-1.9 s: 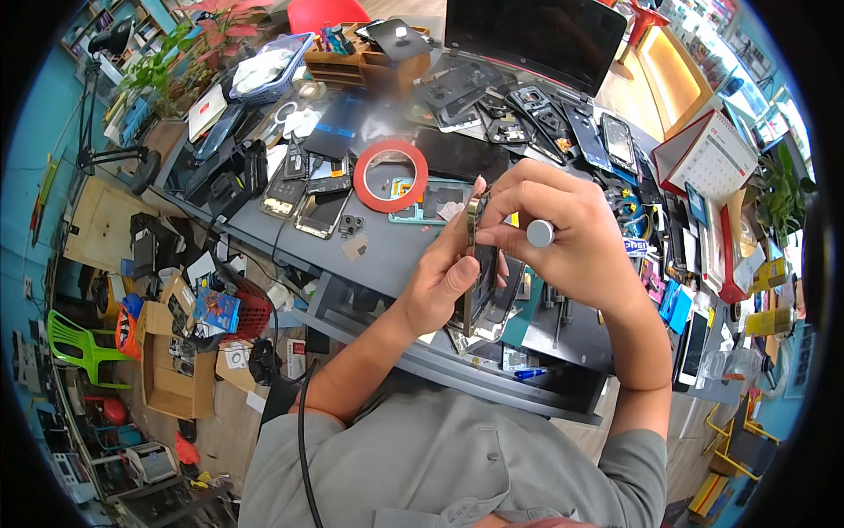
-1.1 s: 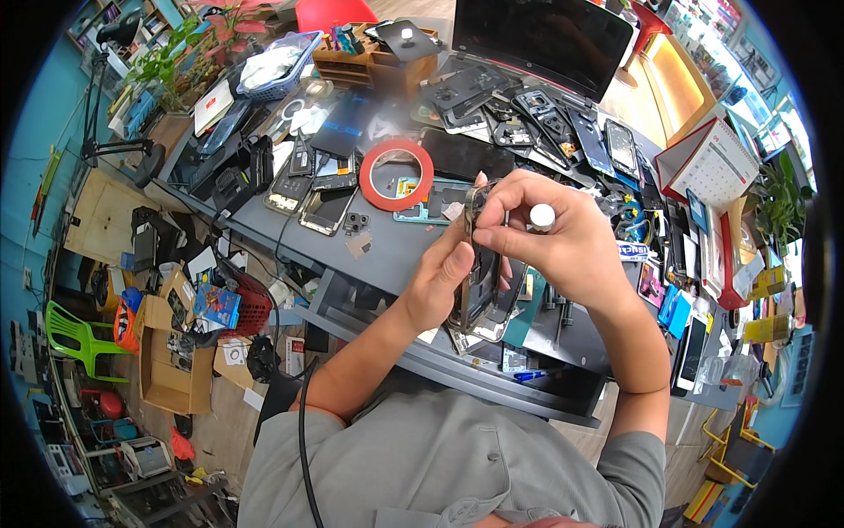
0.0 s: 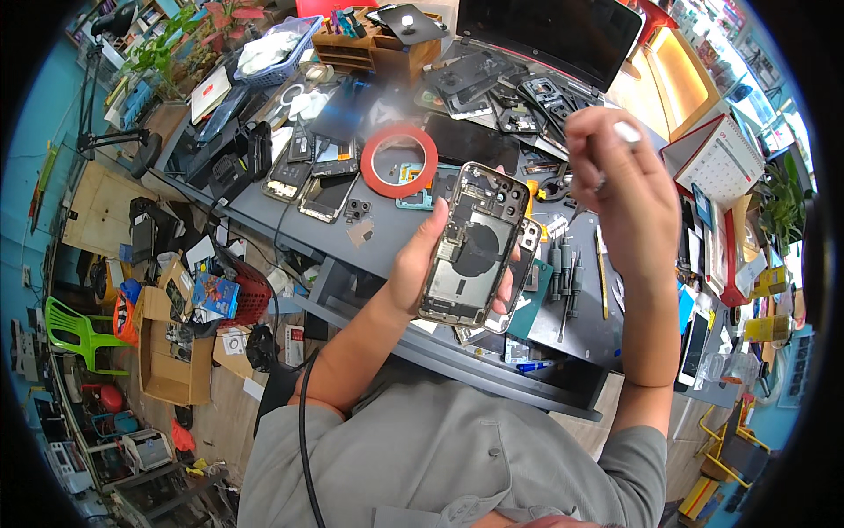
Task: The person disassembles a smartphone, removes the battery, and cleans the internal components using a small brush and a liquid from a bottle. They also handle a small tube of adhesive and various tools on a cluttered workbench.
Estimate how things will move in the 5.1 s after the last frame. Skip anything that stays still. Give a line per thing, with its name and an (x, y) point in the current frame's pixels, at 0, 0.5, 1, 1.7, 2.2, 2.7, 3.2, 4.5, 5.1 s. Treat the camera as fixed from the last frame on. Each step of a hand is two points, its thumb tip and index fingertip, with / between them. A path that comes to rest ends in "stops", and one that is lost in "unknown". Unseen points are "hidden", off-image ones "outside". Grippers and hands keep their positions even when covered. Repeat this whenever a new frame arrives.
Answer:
silver precision screwdriver: (611, 156) (583, 161) (544, 181) (549, 200) (541, 204) (542, 202) (542, 201) (507, 145) (489, 157)
left hand: (431, 193)/(490, 179) (443, 200)/(499, 189) (443, 203)/(506, 219) (448, 204)/(506, 217) (450, 205)/(506, 215) (452, 204)/(503, 207) (452, 205)/(503, 207) (436, 199)/(498, 220) (432, 193)/(483, 190)
right hand: (606, 126)/(577, 134) (581, 124)/(573, 121) (528, 175)/(537, 144) (517, 195)/(538, 182) (517, 210)/(530, 190) (517, 215)/(536, 185) (525, 219)/(544, 181) (497, 224)/(489, 204) (490, 243)/(491, 221)

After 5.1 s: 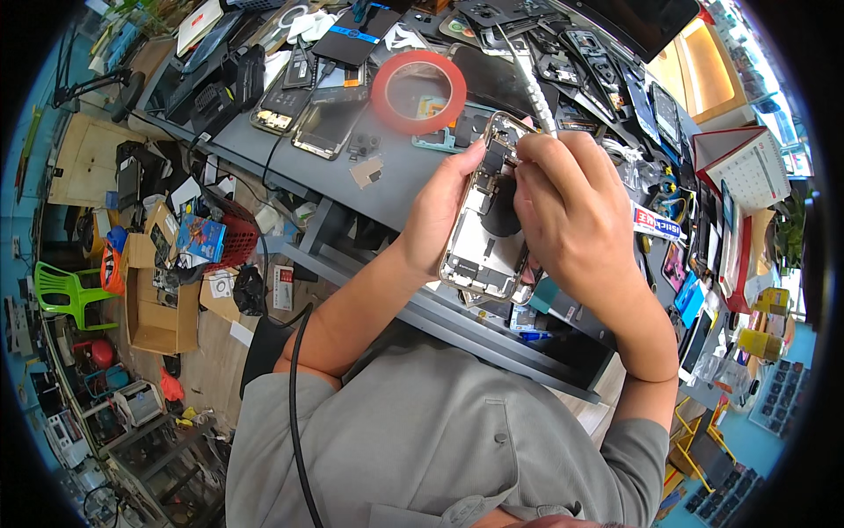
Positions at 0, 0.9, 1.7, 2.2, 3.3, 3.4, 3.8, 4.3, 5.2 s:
opened smartphone chassis: (489, 211) (338, 204) (352, 236) (388, 254) (340, 244) (344, 245) (355, 244) (370, 244) (362, 245)
silver precision screwdriver: (539, 103) (533, 68) (572, 17) hidden (405, 78) (397, 77) (397, 77) (448, 49) (670, 108)
left hand: (460, 134)/(520, 139) (271, 167)/(323, 103) (290, 197)/(344, 144) (337, 209)/(388, 164) (271, 243)/(297, 174) (272, 241)/(301, 176) (284, 233)/(319, 172) (302, 220)/(343, 160) (295, 221)/(337, 159)
right hand: (527, 203)/(532, 177) (524, 162)/(531, 153) (552, 97)/(558, 88) (565, 115)/(571, 105) (420, 153)/(419, 148) (415, 151)/(414, 146) (414, 151)/(411, 145) (456, 130)/(449, 118) (636, 181)/(632, 163)

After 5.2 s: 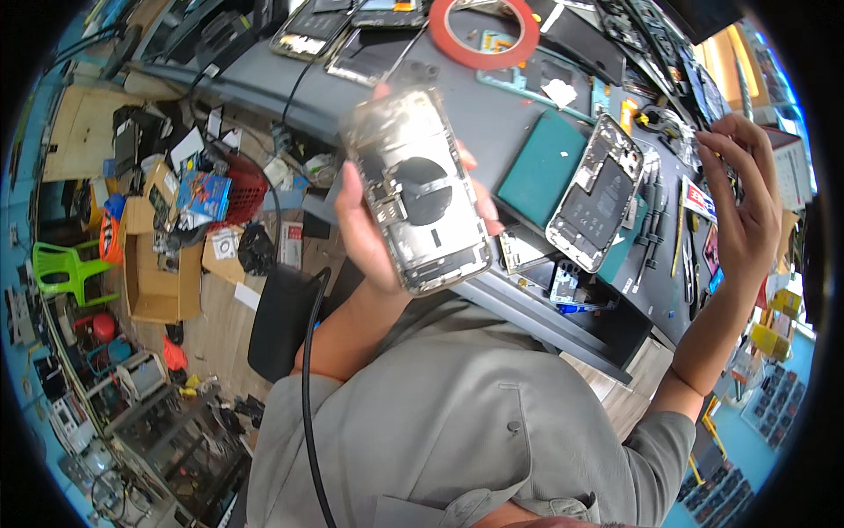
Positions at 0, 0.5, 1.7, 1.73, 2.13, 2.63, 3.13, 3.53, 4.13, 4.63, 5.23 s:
opened smartphone chassis: (415, 191) (423, 187) (489, 237) (490, 235) (490, 229) stops
silver precision screwdriver: (745, 98) (739, 110) (725, 173) (725, 169) (716, 158) (624, 145) (590, 129) (579, 114) (561, 107) (559, 113) (565, 105)
left hand: (331, 158)/(384, 87) (341, 152)/(392, 83) (450, 195)/(526, 203) (451, 193)/(523, 199) (449, 189)/(524, 194) (461, 189)/(528, 194) (459, 185)/(522, 178) (459, 184)/(525, 180) (463, 190)/(528, 182) stops
right hand: (708, 158)/(707, 140) (698, 175)/(697, 158) (766, 182)/(753, 158) (761, 177)/(752, 155) (736, 155)/(741, 146) (607, 141)/(627, 121) (565, 128)/(580, 106) (529, 113)/(561, 96) (532, 133)/(540, 91) (533, 142)/(552, 93) (537, 132)/(555, 91)

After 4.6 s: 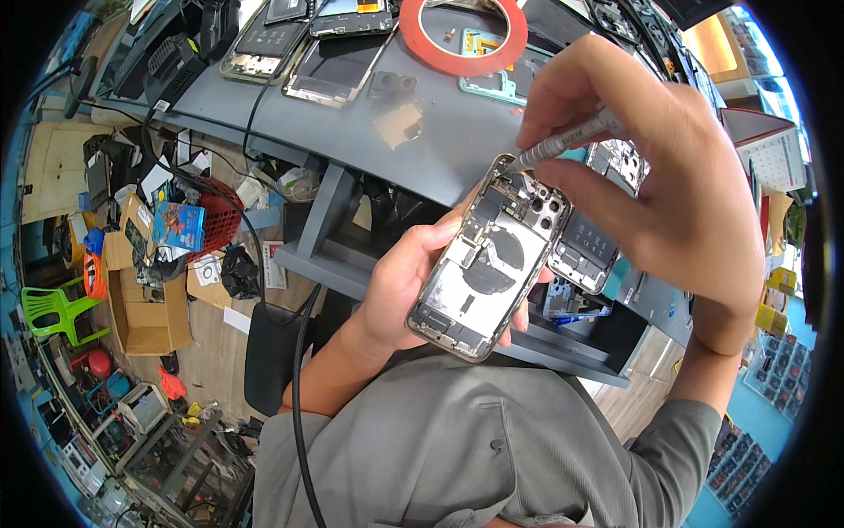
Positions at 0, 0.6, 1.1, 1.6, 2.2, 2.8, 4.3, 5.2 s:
silver precision screwdriver: (567, 140) (573, 128) (579, 144) (604, 140) (549, 86) (522, 76) (434, 3) outside
right hand: (535, 173)/(561, 116) (539, 160)/(562, 111) (556, 173)/(569, 119) (610, 169)/(612, 123) (531, 196)/(525, 173) (524, 186)/(523, 169) (470, 97)/(466, 84) (609, 91)/(613, 78)

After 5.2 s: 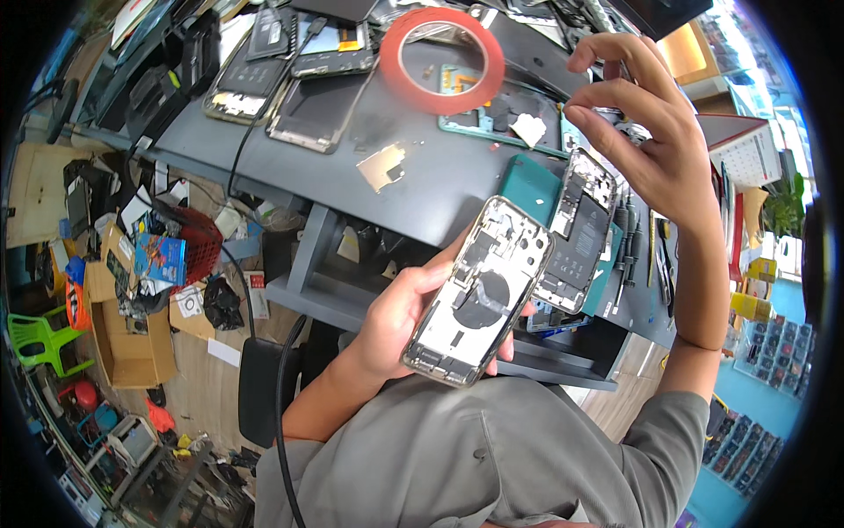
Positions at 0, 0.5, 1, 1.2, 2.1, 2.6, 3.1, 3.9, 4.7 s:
opened smartphone chassis: (477, 292) (470, 287) (467, 283) (467, 282) (450, 283) (452, 284) (460, 283) (471, 285) (472, 289)
silver precision screwdriver: (607, 26) (690, 127) (692, 197) (692, 202) (687, 204) (685, 206) (695, 205) (571, 165) (573, 199)
left hand: (440, 258)/(503, 236) (422, 251)/(495, 243) (415, 246)/(493, 236) (415, 244)/(492, 234) (396, 245)/(478, 237) (397, 244)/(479, 240) (407, 243)/(490, 244) (427, 262)/(490, 244) (429, 274)/(483, 244)
right hand: (579, 121)/(583, 108) (646, 190)/(649, 177) (639, 241)/(646, 230) (638, 246)/(645, 233) unknown

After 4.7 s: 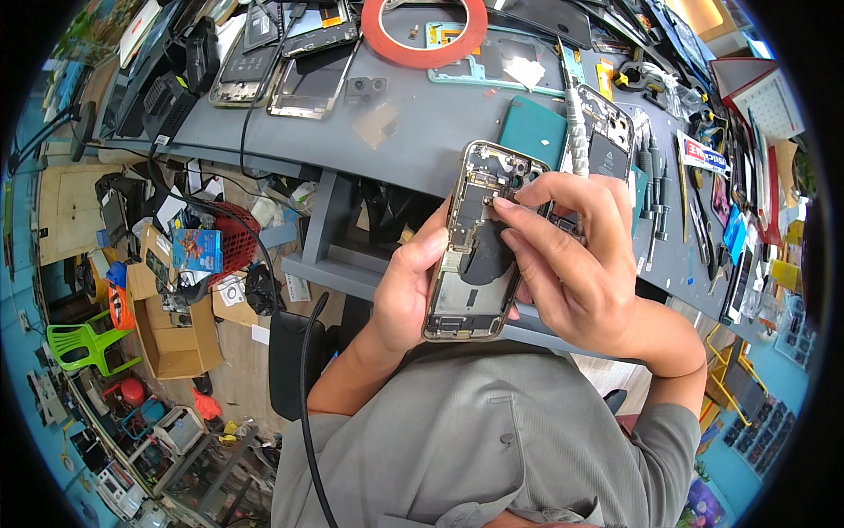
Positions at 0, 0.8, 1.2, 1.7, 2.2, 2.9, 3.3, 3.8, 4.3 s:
silver precision screwdriver: (578, 136) (579, 132) (575, 138) (588, 97) (564, 79) (534, 68) (532, 64) stops
left hand: (432, 226)/(493, 196) (425, 230)/(495, 201) (424, 230)/(490, 194) (438, 229)/(501, 192) (447, 236)/(502, 183) (444, 226)/(510, 196) (446, 227)/(506, 182) (443, 226)/(510, 193) (442, 225)/(507, 193)
right hand: (521, 235)/(504, 200) (521, 238)/(501, 203) (523, 257)/(503, 219) (526, 206)/(513, 174) (523, 207)/(521, 180) (516, 199)/(533, 177) stops

